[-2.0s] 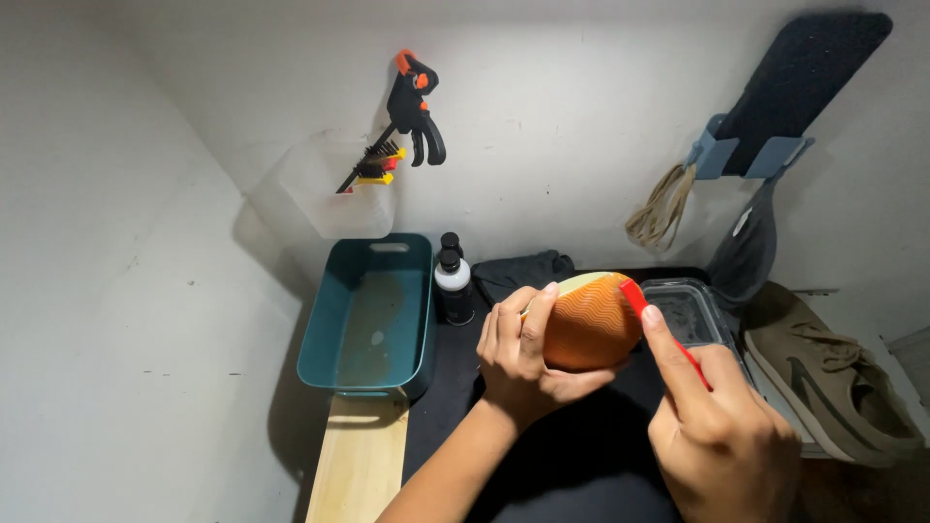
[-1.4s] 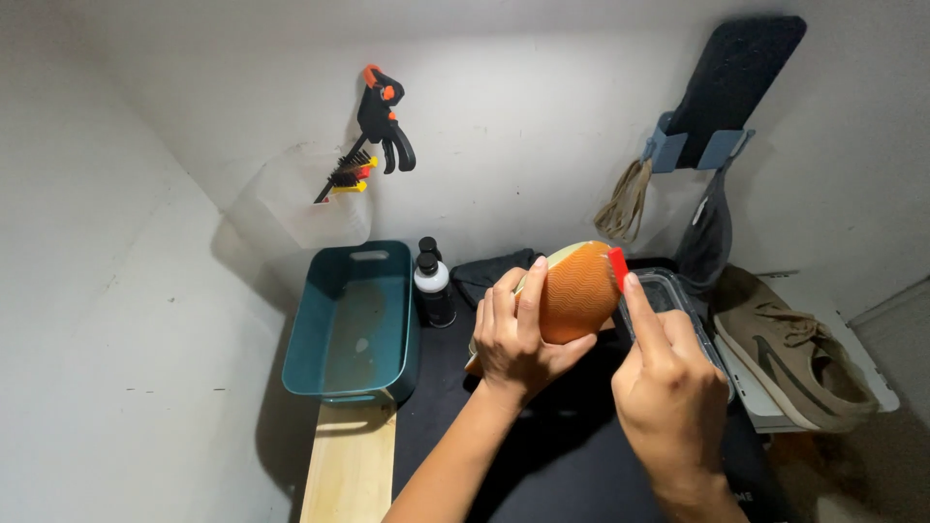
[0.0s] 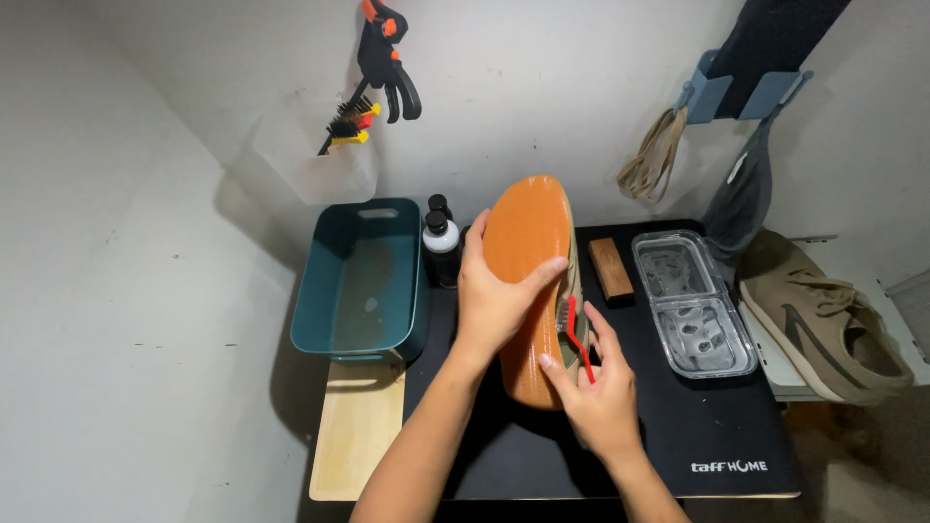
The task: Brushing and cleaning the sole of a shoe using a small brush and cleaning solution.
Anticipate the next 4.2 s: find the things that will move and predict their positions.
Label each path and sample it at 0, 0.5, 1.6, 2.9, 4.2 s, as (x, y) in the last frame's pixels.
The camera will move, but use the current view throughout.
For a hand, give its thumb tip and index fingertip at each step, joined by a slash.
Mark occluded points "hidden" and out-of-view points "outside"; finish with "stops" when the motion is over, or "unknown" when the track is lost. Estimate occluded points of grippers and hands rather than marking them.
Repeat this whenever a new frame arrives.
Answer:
olive sneaker with orange sole: (532, 288) (528, 312) (508, 273) (491, 290) (496, 332)
small red brush: (577, 336) (574, 377) (698, 270) (737, 327) (732, 349)
left hand: (561, 266)/(485, 214) (542, 405)/(499, 333) (507, 310)/(444, 239) (505, 335)/(452, 297) (462, 313)/(478, 235)
right hand: (542, 363)/(587, 304) (575, 331)/(554, 333) (715, 284)/(703, 277) (757, 344)/(741, 331) (740, 351)/(751, 357)

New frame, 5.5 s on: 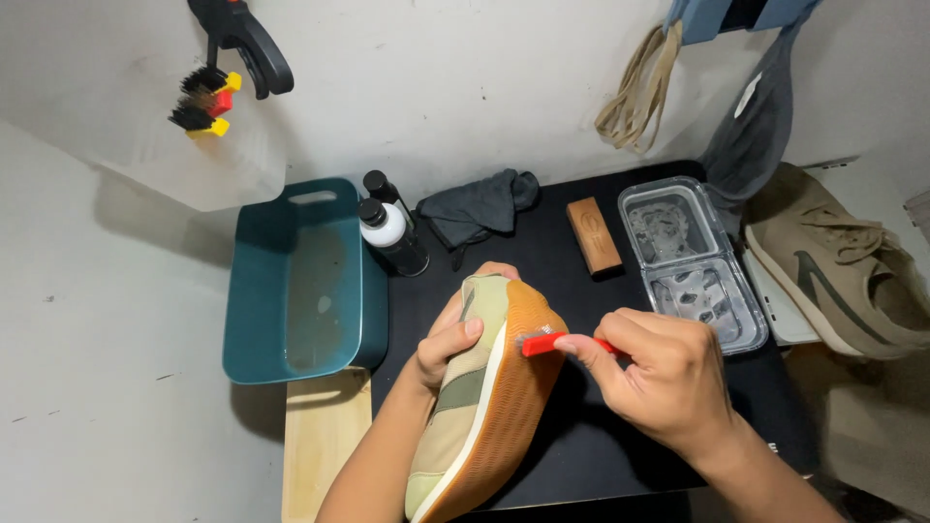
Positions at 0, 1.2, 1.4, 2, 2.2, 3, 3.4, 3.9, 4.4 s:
olive sneaker with orange sole: (484, 395) (484, 404) (482, 405) (473, 450) (486, 434) (521, 368) (529, 362) (480, 370) (508, 379)
small red brush: (570, 343) (591, 337) (579, 335) (658, 393) (636, 399) (620, 332) (624, 320) (629, 331) (584, 315)
left hand: (485, 329)/(521, 292) (491, 297)/(512, 315) (485, 295)/(508, 315) (473, 514)/(478, 347) (506, 512)/(472, 355) (538, 434)/(494, 286) (552, 433)/(521, 288) (504, 435)/(461, 293) (513, 455)/(480, 305)
right hand: (569, 343)/(625, 367) (598, 338)/(610, 348) (593, 344)/(568, 317) (687, 417)/(641, 363) (685, 434)/(635, 376) (715, 374)/(614, 317) (728, 355)/(620, 294) (708, 355)/(605, 304) (704, 332)/(599, 284)

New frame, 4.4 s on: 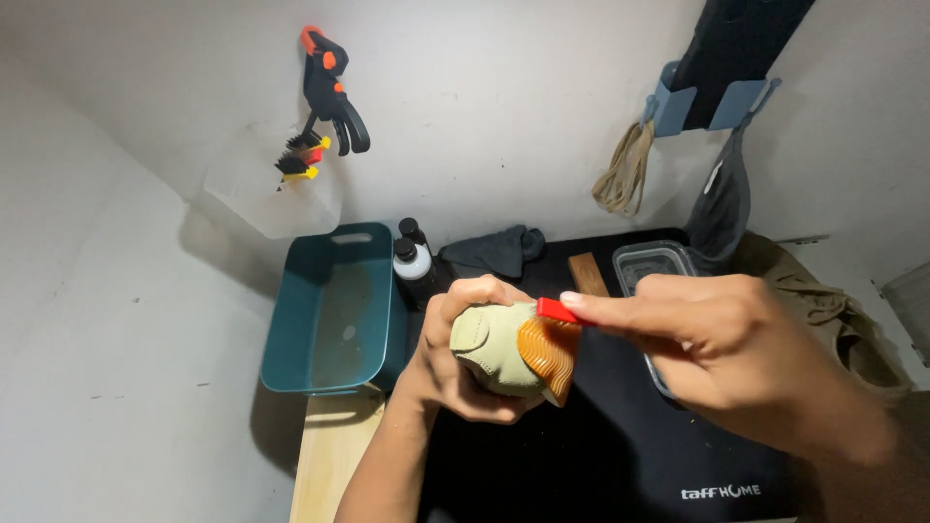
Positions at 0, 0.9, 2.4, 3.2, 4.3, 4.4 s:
olive sneaker with orange sole: (516, 352) (506, 347) (466, 327) (453, 324) (495, 328) (492, 326)
small red brush: (573, 315) (585, 321) (565, 314) (541, 327) (577, 319) (572, 325)
left hand: (517, 411)/(499, 297) (519, 397)/(490, 290) (498, 368)/(435, 295) (491, 354)/(416, 293) (535, 365)/(459, 304) (535, 360)/(460, 300)
right hand: (659, 332)/(583, 290) (642, 359)/(581, 314) (623, 357)/(552, 310) (601, 360)/(534, 318) (647, 340)/(546, 314) (647, 342)/(547, 317)

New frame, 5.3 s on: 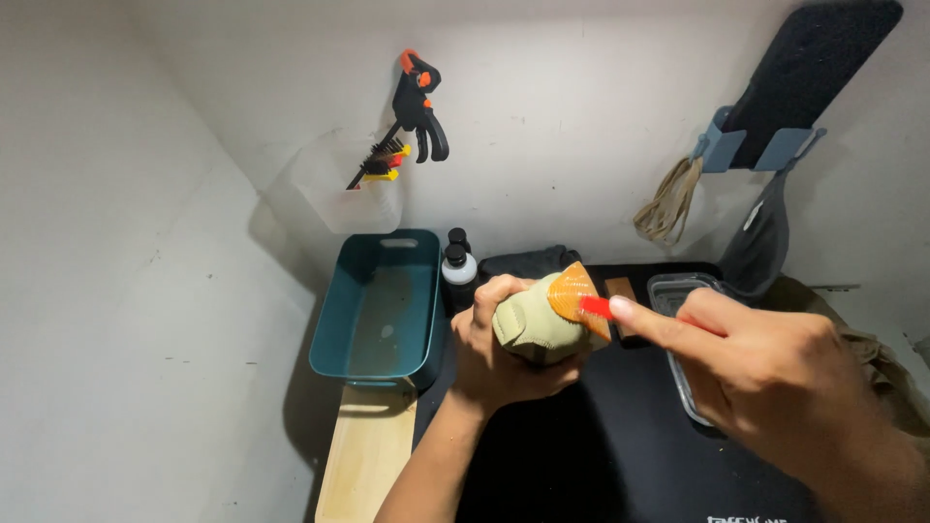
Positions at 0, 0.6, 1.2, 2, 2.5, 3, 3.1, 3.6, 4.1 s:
olive sneaker with orange sole: (549, 317) (532, 301) (545, 303) (527, 303) (532, 310) (546, 330) (524, 320) (509, 322) (498, 324)
small red brush: (618, 314) (591, 281) (608, 291) (607, 291) (603, 282) (607, 290) (623, 293) (601, 288) (609, 299)
left hand: (585, 352)/(519, 288) (568, 328)/(502, 269) (578, 338)/(516, 271) (560, 331)/(497, 274) (562, 344)/(501, 277) (570, 365)/(525, 286) (553, 363)/(512, 284) (528, 368)/(492, 280) (516, 363)/(481, 279)
right hand: (676, 333)/(603, 303) (658, 313)/(592, 275) (685, 320)/(613, 283) (675, 309)/(602, 280) (672, 296)/(600, 274) (664, 292)/(595, 276) (673, 300)/(603, 287) (656, 294)/(596, 280) (669, 311)/(601, 292)

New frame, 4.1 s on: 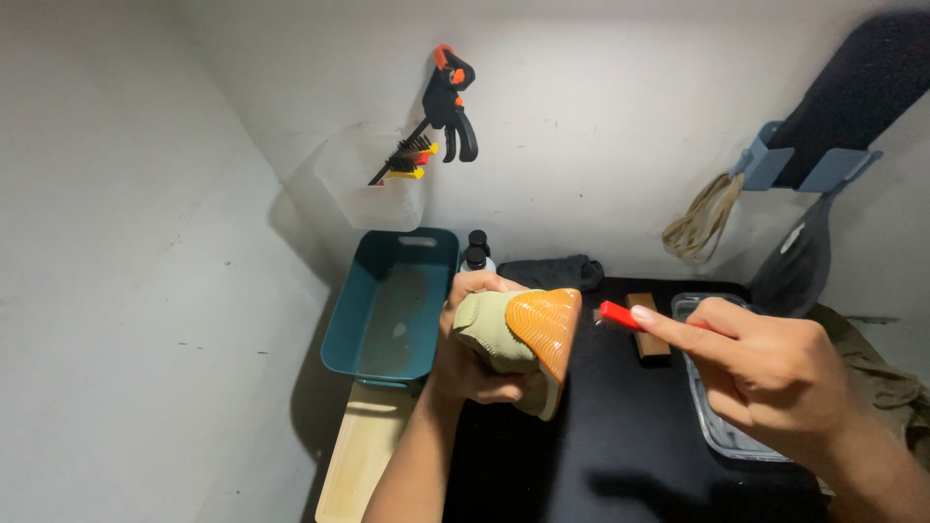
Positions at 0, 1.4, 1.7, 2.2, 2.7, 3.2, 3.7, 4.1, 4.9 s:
olive sneaker with orange sole: (520, 338) (546, 353) (542, 348) (550, 341) (555, 344) (510, 332) (511, 332) (514, 324) (524, 340)
small red brush: (639, 323) (642, 346) (660, 366) (652, 349) (630, 348) (589, 324) (575, 333) (570, 338) (601, 401)
left hand: (536, 381)/(506, 290) (555, 400)/(528, 303) (551, 391)/(520, 299) (573, 384)/(533, 298) (580, 381)/(535, 297) (537, 368)/(492, 289) (534, 364)/(489, 289) (527, 354)/(483, 283) (534, 367)/(485, 290)
right hand: (704, 341)/(633, 314) (698, 344)/(619, 332) (714, 369)/(625, 346) (718, 373)/(639, 339) (700, 366)/(623, 333) (638, 349)/(591, 318) (615, 380)/(592, 333) (601, 381)/(583, 338) (624, 430)/(604, 391)

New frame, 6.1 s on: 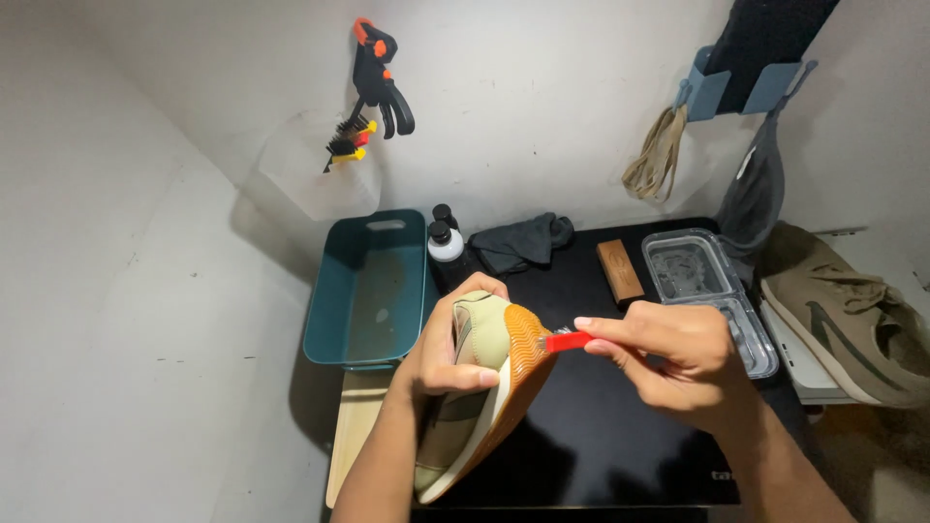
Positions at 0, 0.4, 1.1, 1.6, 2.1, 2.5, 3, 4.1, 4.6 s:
olive sneaker with orange sole: (480, 385) (490, 376) (500, 377) (490, 348) (515, 405) (493, 408) (492, 400) (533, 419) (558, 418)
small red brush: (587, 341) (578, 326) (582, 306) (656, 362) (614, 314) (577, 254) hidden (563, 266) (563, 266)
gray cloth: (520, 243) (520, 243) (520, 243) (520, 243) (520, 243) (520, 243) (510, 238) (526, 352) (562, 327)
left hand: (492, 381)/(507, 307) (495, 376)/(515, 303) (499, 370)/(520, 300) (459, 355)/(470, 289) (467, 377)/(458, 314) (437, 381)/(433, 330) (442, 373)/(441, 320) (522, 379)/(507, 322) (562, 394)/(546, 324)
right hand: (595, 327)/(578, 321) (588, 317)/(571, 313) (585, 301)/(569, 298) (658, 377)/(637, 349) (640, 367)/(620, 322) (584, 291)/(583, 266) (551, 241)/(539, 217) (523, 350)/(511, 326) (547, 291)/(536, 295)

